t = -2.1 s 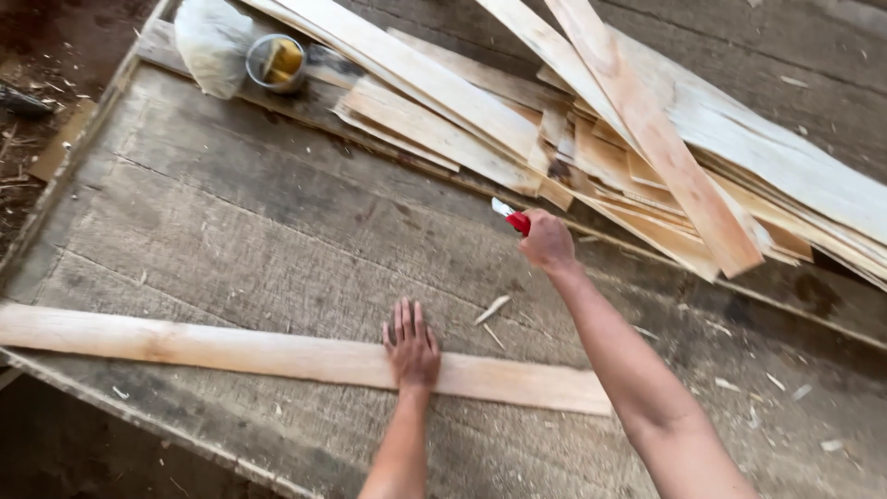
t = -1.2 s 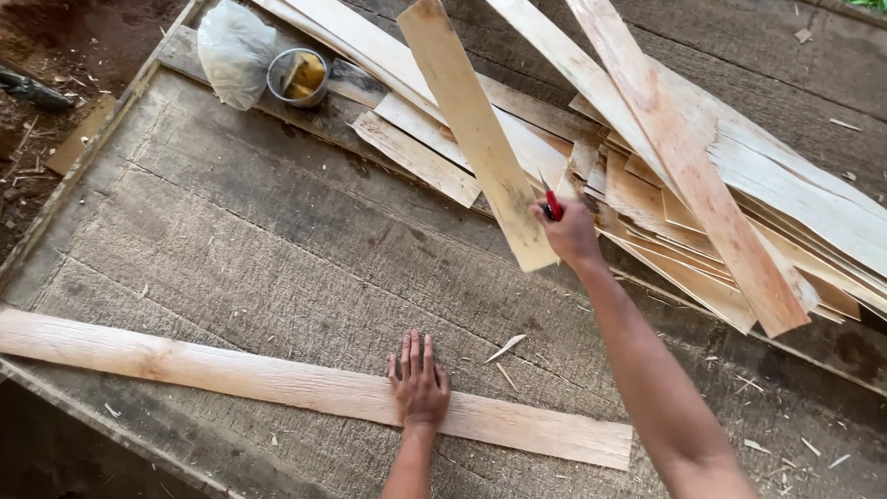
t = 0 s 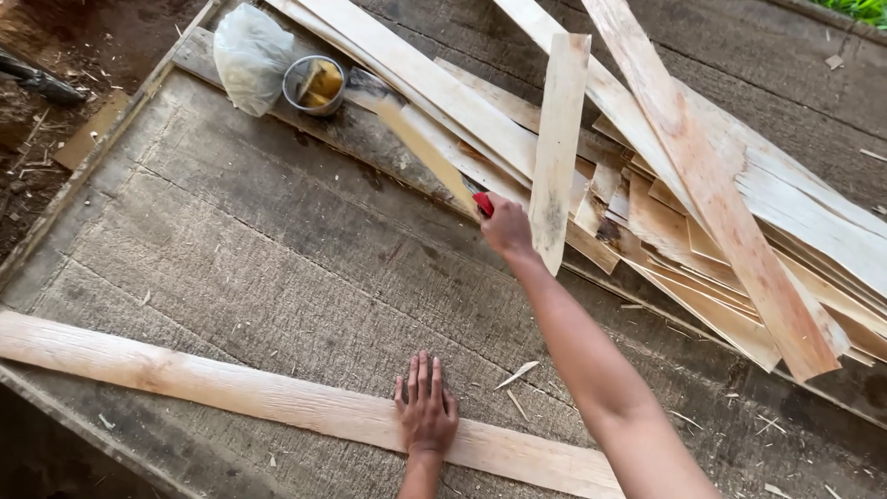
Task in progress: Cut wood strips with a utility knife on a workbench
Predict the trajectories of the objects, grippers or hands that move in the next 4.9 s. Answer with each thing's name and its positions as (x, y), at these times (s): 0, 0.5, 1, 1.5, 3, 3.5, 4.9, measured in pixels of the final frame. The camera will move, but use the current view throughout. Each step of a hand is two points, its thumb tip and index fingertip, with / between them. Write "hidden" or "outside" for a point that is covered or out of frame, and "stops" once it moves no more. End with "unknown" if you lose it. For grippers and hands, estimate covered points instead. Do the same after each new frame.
red utility knife: (484, 204) (544, 335) outside outside outside outside outside
short pale wood strip: (427, 155) (508, 244) (629, 485) outside (550, 488) (550, 481) (547, 478)
left hand: (451, 393)/(437, 359) (452, 393)/(437, 359) (529, 479)/(538, 470) outside outside/(546, 451) stops
right hand: (479, 207)/(475, 214) (522, 324)/(536, 317) outside outside outside outside outside

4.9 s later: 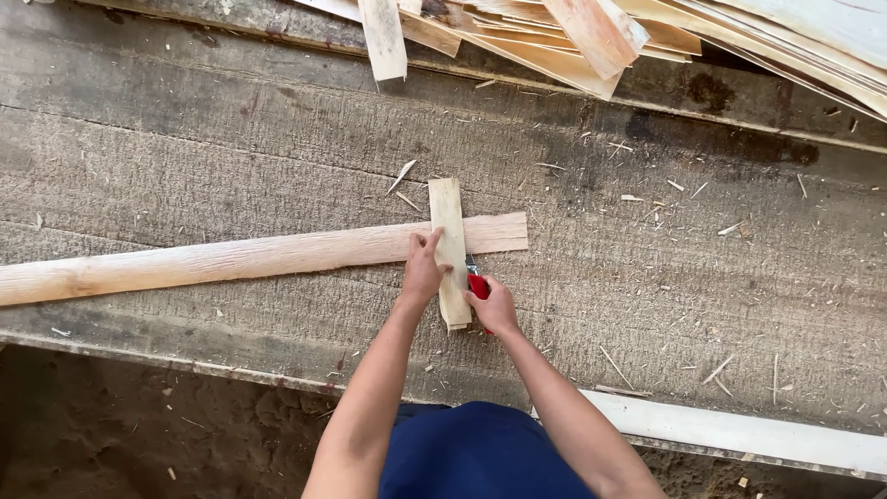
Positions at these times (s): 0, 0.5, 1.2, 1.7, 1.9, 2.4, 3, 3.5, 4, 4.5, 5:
red utility knife: (477, 284) (477, 284) (478, 283) (475, 284) (482, 281) (482, 254) (467, 242) (465, 241) (467, 286) (473, 264) (464, 237)
right hand: (462, 294)/(471, 283) (462, 294)/(472, 282) (461, 294)/(471, 280) (459, 297)/(468, 286) (466, 291)/(475, 283) (475, 260)/(478, 268) (458, 249)/(466, 260) (455, 251)/(462, 260) (454, 295)/(465, 303) (462, 272)/(471, 279) (452, 249)/(463, 249)

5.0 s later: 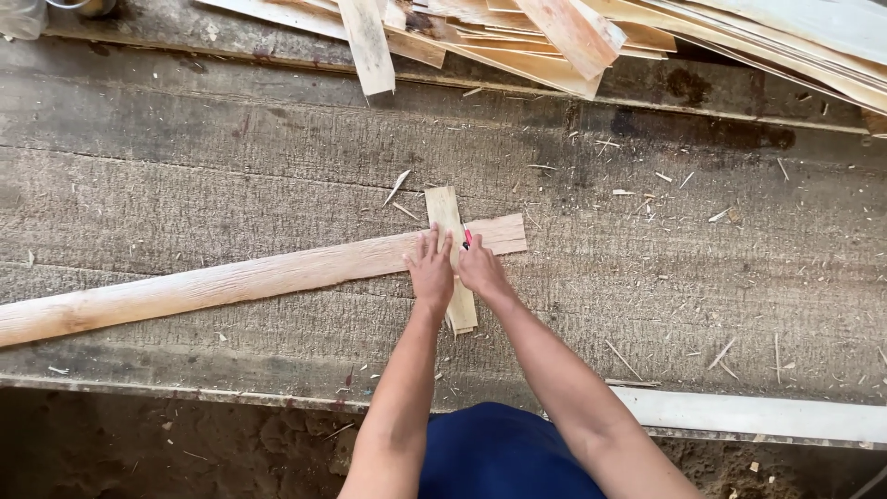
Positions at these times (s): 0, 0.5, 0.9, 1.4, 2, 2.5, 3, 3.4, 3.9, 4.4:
red utility knife: (467, 241) (465, 242) (468, 261) (474, 300) (470, 244) (464, 240) (465, 250) (473, 279) (481, 280) (470, 242)
right hand: (456, 254)/(467, 254) (454, 253)/(465, 252) (459, 273)/(471, 271) (465, 305)/(472, 308) (461, 259)/(473, 257) (455, 254)/(466, 256) (455, 269)/(467, 265) (465, 289)/(475, 288) (466, 289)/(477, 293) (461, 253)/(472, 253)

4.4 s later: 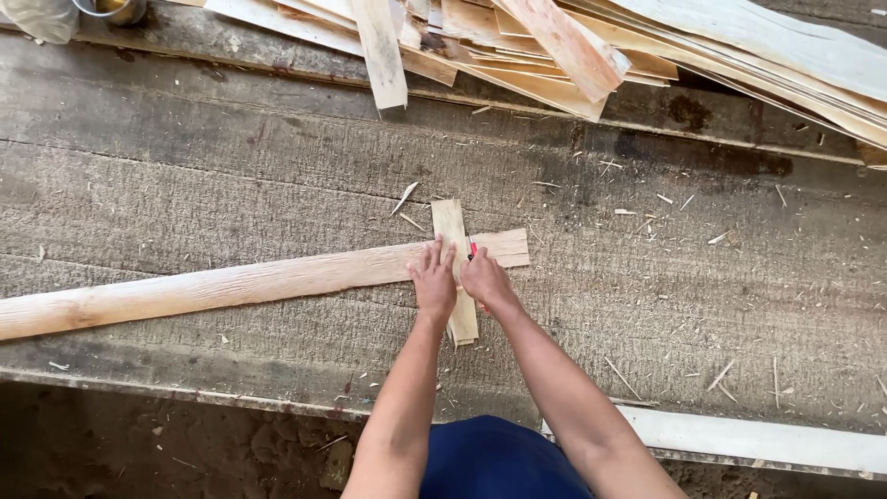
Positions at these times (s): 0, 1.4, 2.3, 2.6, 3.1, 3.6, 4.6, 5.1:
red utility knife: (474, 252) (473, 280) (517, 331) (532, 329) stops
long pinkish wood strip with a knot: (258, 281) (258, 281) (258, 281) (260, 281) (249, 295) (284, 329) (277, 367) (292, 351)
short pale wood strip: (456, 270) (456, 270) (456, 270) (453, 267) (512, 244) (607, 260) stops
left hand: (455, 287)/(454, 245) (452, 284)/(454, 246) (437, 280)/(432, 243) (430, 278)/(433, 245) (434, 297)/(438, 256) (460, 333)/(475, 286) (518, 361)/(530, 310) (502, 342)/(522, 290)
right hand: (464, 264)/(475, 264) (461, 294)/(474, 293) (497, 332)/(513, 312) (441, 327)/(475, 297) (512, 303)/(532, 283) (553, 298)/(565, 279) (563, 289)/(554, 287) (579, 292)/(568, 298)

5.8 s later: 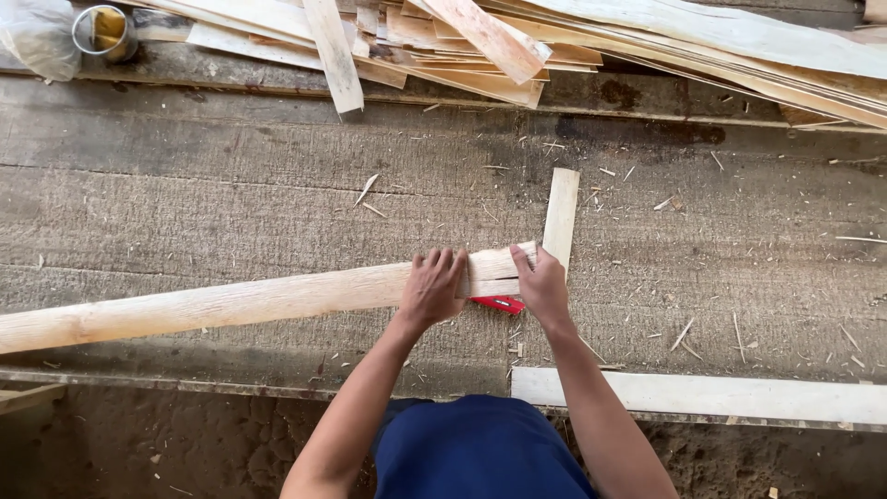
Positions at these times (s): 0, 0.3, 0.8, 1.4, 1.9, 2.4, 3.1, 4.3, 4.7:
red utility knife: (495, 302) (495, 302) (495, 302) (495, 302) (495, 302) (495, 302) (495, 302) (484, 286) (463, 262)
long pinkish wood strip with a knot: (243, 301) (227, 304) (213, 311) (216, 333) (198, 357) (155, 370) (166, 361) (165, 351) outside
small pinkish wood offcut: (502, 270) (516, 258) (481, 151) hidden hidden hidden hidden hidden hidden
left hand: (457, 296)/(464, 250) (450, 302)/(456, 256) (447, 318)/(452, 276) (468, 346)/(472, 296) (460, 377)/(463, 325) (392, 403)/(395, 351) (364, 383)/(358, 352) (359, 368)/(349, 340) (339, 300)/(328, 283)
right hand: (511, 241)/(512, 267) (538, 236)/(538, 252) (513, 132)/(509, 140) (475, 307)/(473, 309) (463, 341)/(464, 345) (415, 365)/(414, 363) (429, 394)/(429, 381) (496, 299)/(495, 293) (465, 270)/(466, 266)

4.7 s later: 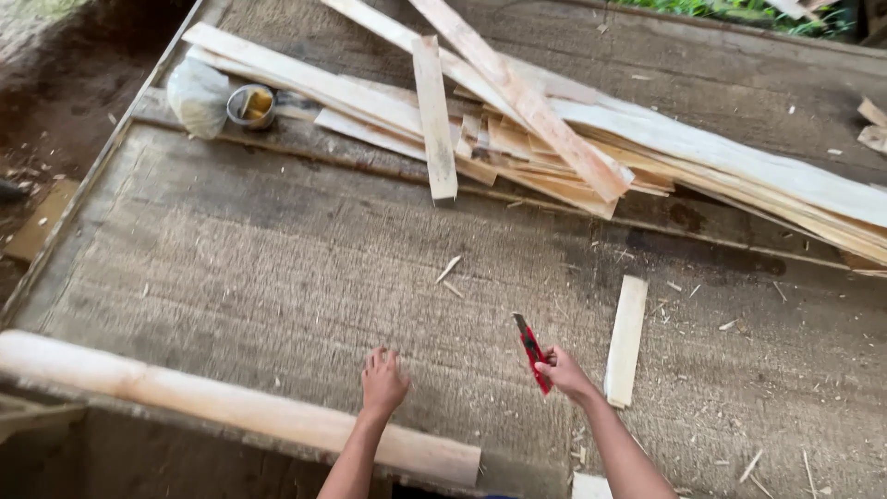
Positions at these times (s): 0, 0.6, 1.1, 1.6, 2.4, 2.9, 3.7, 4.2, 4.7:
red utility knife: (534, 355) (490, 228) (451, 180) (455, 210) (443, 258) (439, 253) (470, 153) (427, 149) (420, 166)
medium pale wood strip with dark specks: (434, 118) (434, 118) (438, 122) (416, 141) (385, 269) (388, 268) (414, 124) (467, 101) (467, 101)
left hand: (407, 373)/(397, 354) (367, 304)/(362, 278) (370, 308)/(363, 281) stops
right hand: (536, 364)/(537, 360) (472, 232)/(476, 242) (435, 185)/(458, 177) (444, 208)/(446, 212) (434, 275)/(434, 237) (437, 269)/(435, 243) (458, 169)/(466, 151) (427, 148)/(431, 155) (418, 160)/(430, 165)

